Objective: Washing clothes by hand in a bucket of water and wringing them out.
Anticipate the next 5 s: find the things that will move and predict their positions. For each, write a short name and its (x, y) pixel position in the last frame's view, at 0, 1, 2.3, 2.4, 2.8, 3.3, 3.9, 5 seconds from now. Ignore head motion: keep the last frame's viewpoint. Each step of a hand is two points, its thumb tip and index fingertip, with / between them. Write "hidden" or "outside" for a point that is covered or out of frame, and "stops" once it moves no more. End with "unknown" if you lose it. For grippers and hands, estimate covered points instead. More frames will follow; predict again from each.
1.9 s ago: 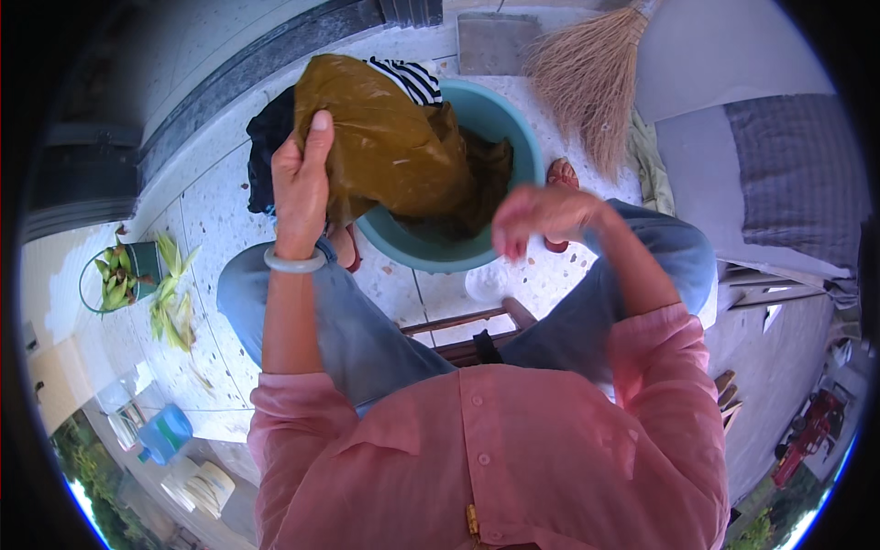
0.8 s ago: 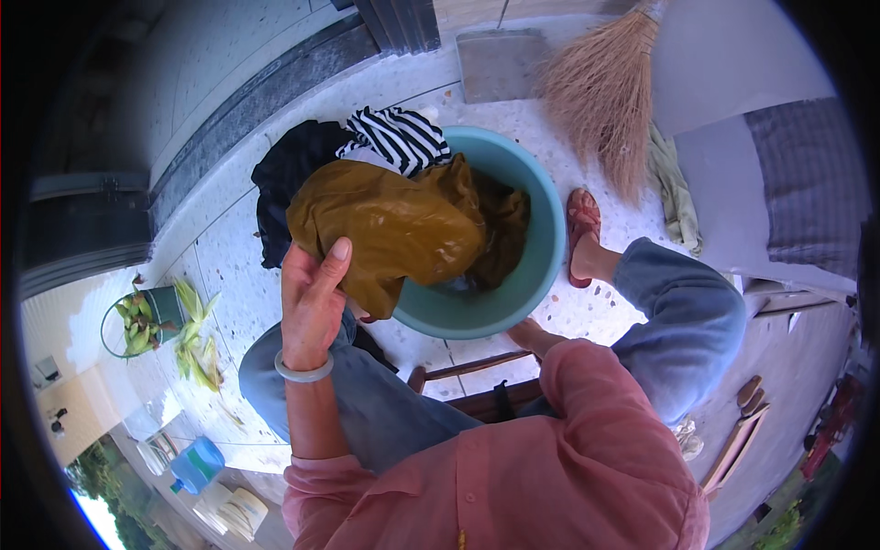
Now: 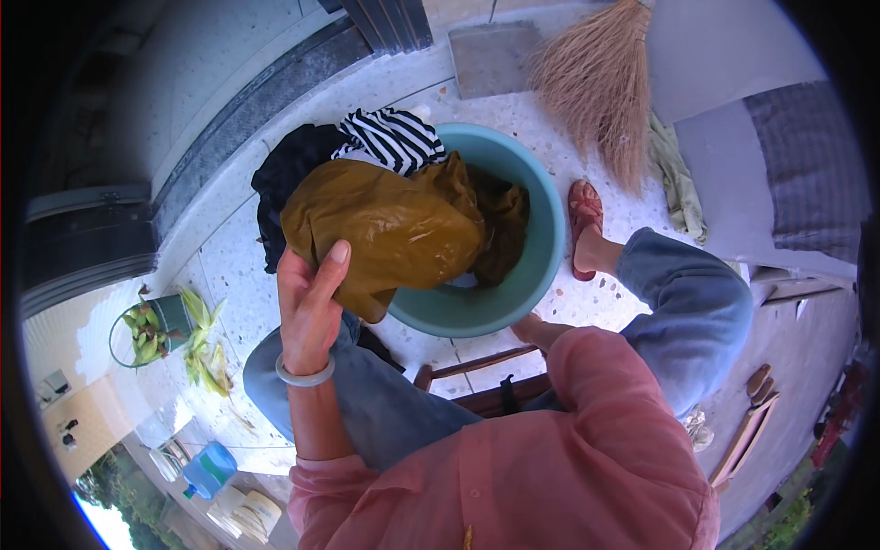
mustard-brown garment: (407, 227) (343, 328) (203, 163) (196, 181) (192, 169) (362, 315) (452, 231) (465, 237)
left hand: (341, 247)/(334, 211) (251, 310)/(252, 255) unknown
right hand: (514, 328)/(510, 324) (394, 313)/(400, 315) (420, 224)/(416, 225) (399, 225)/(395, 226) (433, 224)/(428, 220) (464, 122)/(473, 134) (392, 277)/(398, 272) (371, 269)/(389, 262)

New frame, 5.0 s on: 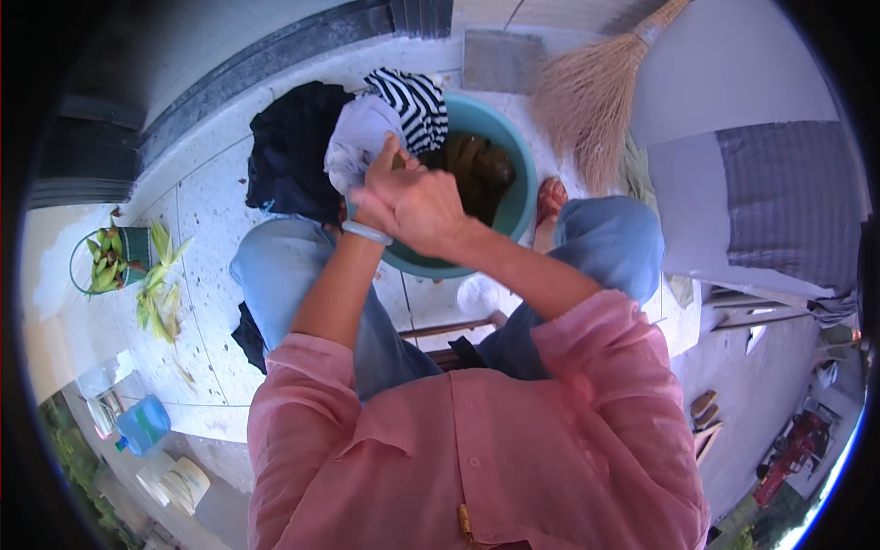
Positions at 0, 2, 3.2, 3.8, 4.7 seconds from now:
mustard-brown garment: (472, 176) (474, 175) (490, 175) (415, 181) (471, 177)
left hand: (403, 141)/(416, 151) (392, 143)/(408, 150) (406, 135)/(423, 141) (351, 98)/(370, 99) (374, 162)/(404, 166)
right hand: (388, 175)/(403, 177) (388, 188)/(402, 190) (410, 133)/(425, 152) (422, 246)/(418, 203) (379, 189)/(398, 199)

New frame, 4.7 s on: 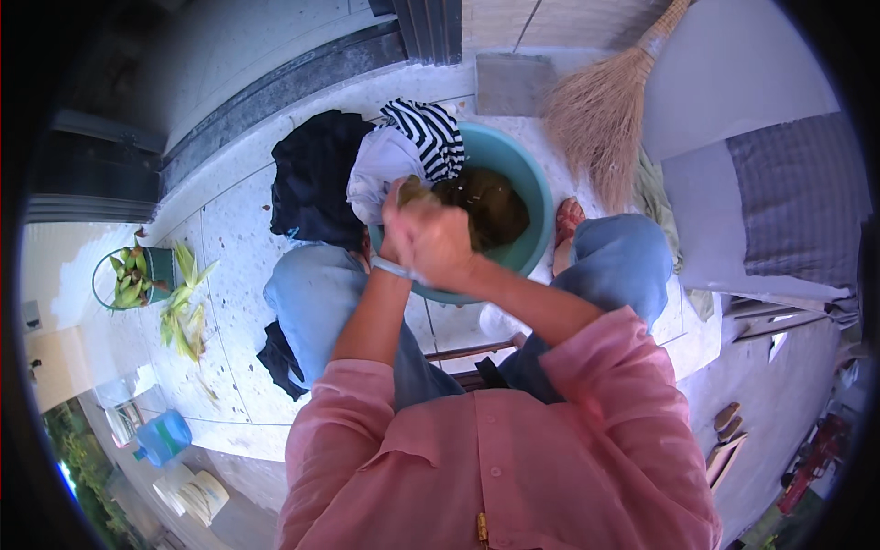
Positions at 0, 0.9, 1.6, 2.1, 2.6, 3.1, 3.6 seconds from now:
mustard-brown garment: (481, 206) (467, 214) (463, 186) (487, 223) (480, 212) (441, 215) (484, 239)
left hand: (389, 195)/(417, 199) (470, 200)/(442, 167) (408, 171)/(400, 167) (439, 188)/(455, 192) (412, 198)/(430, 195) (395, 163)/(409, 164) (456, 193)/(467, 196)
right hand: (394, 222)/(413, 231) (451, 149)/(444, 160) (489, 172)/(483, 131) (426, 189)/(434, 204) (397, 214)/(409, 226) (465, 240)/(456, 201) (455, 179)/(463, 192)

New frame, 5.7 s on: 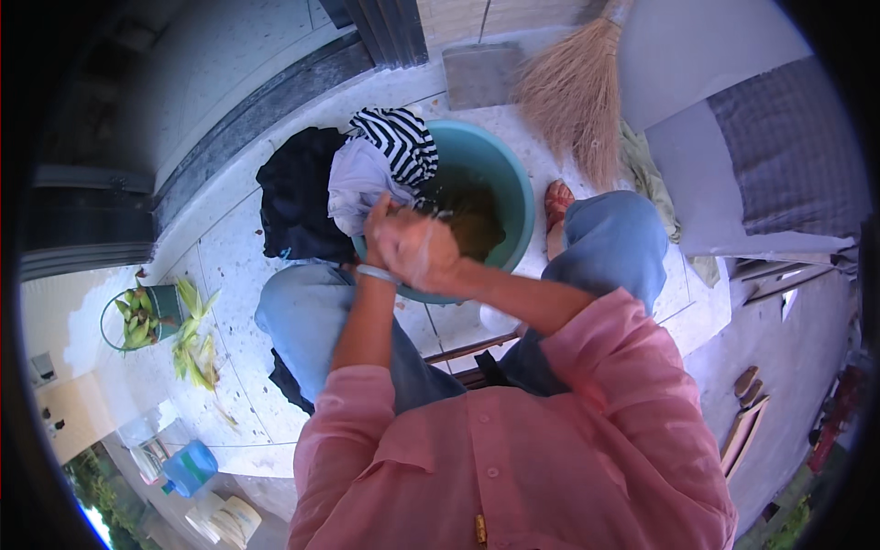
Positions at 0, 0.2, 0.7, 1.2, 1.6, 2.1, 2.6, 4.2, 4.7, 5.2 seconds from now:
mustard-brown garment: (470, 223) (462, 234) (459, 226) (483, 184) (448, 213) (451, 212) (448, 209) (501, 217) (472, 204) (491, 203)
left hand: (409, 198)/(417, 199) (441, 193)/(455, 196) (440, 170)/(454, 183) (478, 226)/(470, 220) (405, 175)/(416, 176) (402, 172)/(412, 181) (404, 194)/(418, 200) (432, 199)/(442, 197) (408, 185)/(412, 203) (458, 197)/(467, 204)
right hand: (405, 220)/(414, 225) (448, 172)/(455, 182) (463, 152)/(469, 167) (522, 128)/(526, 121) (497, 213)/(476, 174) (449, 181)/(450, 156) (393, 216)/(409, 219) (427, 194)/(436, 198) (487, 116)/(483, 134) (514, 121)/(514, 145)

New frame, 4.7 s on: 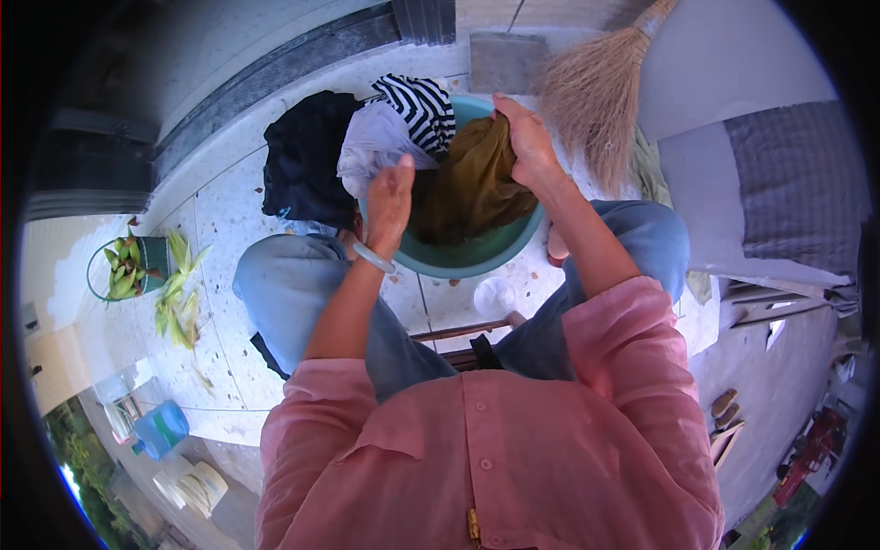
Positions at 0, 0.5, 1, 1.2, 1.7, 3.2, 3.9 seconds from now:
mustard-brown garment: (472, 181) (491, 182) (459, 190) (472, 192) (497, 193) (437, 194) (458, 190)
left hand: (408, 157)/(409, 176) (458, 173)/(465, 183) (395, 172)/(393, 141) (430, 203)/(418, 189) (429, 174)/(443, 177) (416, 222)/(423, 172) (441, 211)/(448, 158)
right hand: (497, 96)/(491, 113) (526, 102)/(523, 126) (511, 188)/(510, 157) (518, 167)/(509, 143) (436, 163)/(444, 175) (482, 325)/(476, 317) (466, 255)/(474, 254)

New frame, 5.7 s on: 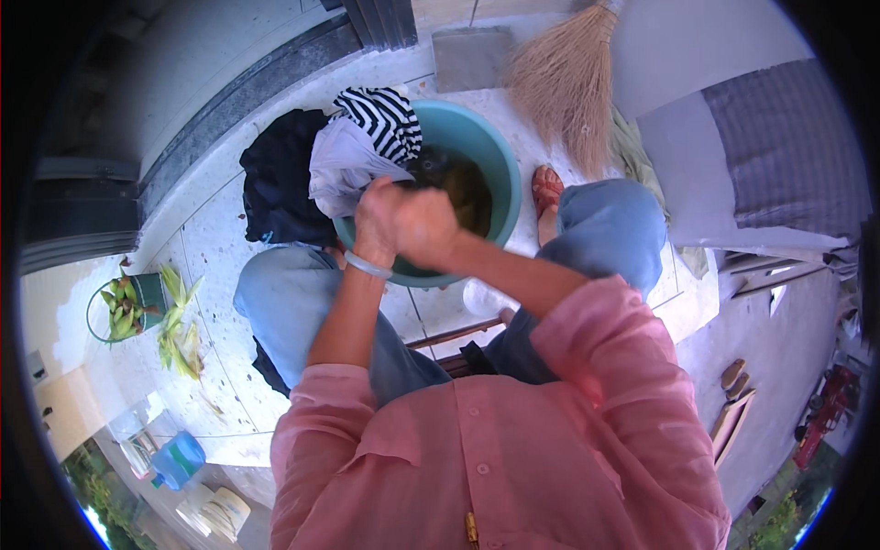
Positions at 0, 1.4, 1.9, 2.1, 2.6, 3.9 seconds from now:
mustard-brown garment: (463, 195) (430, 209) (443, 206) (449, 194) (426, 170) (470, 160)
left hand: (379, 187)/(395, 188) (441, 265)/(432, 252) (436, 247)/(421, 213) (441, 237)/(422, 198) (449, 195)/(441, 188) (441, 228)/(443, 234)
right hand: (379, 201)/(387, 190) (434, 250)/(433, 237) (462, 192)/(450, 179) (470, 176)/(448, 162) (447, 163)/(447, 166) (503, 93)/(479, 102)

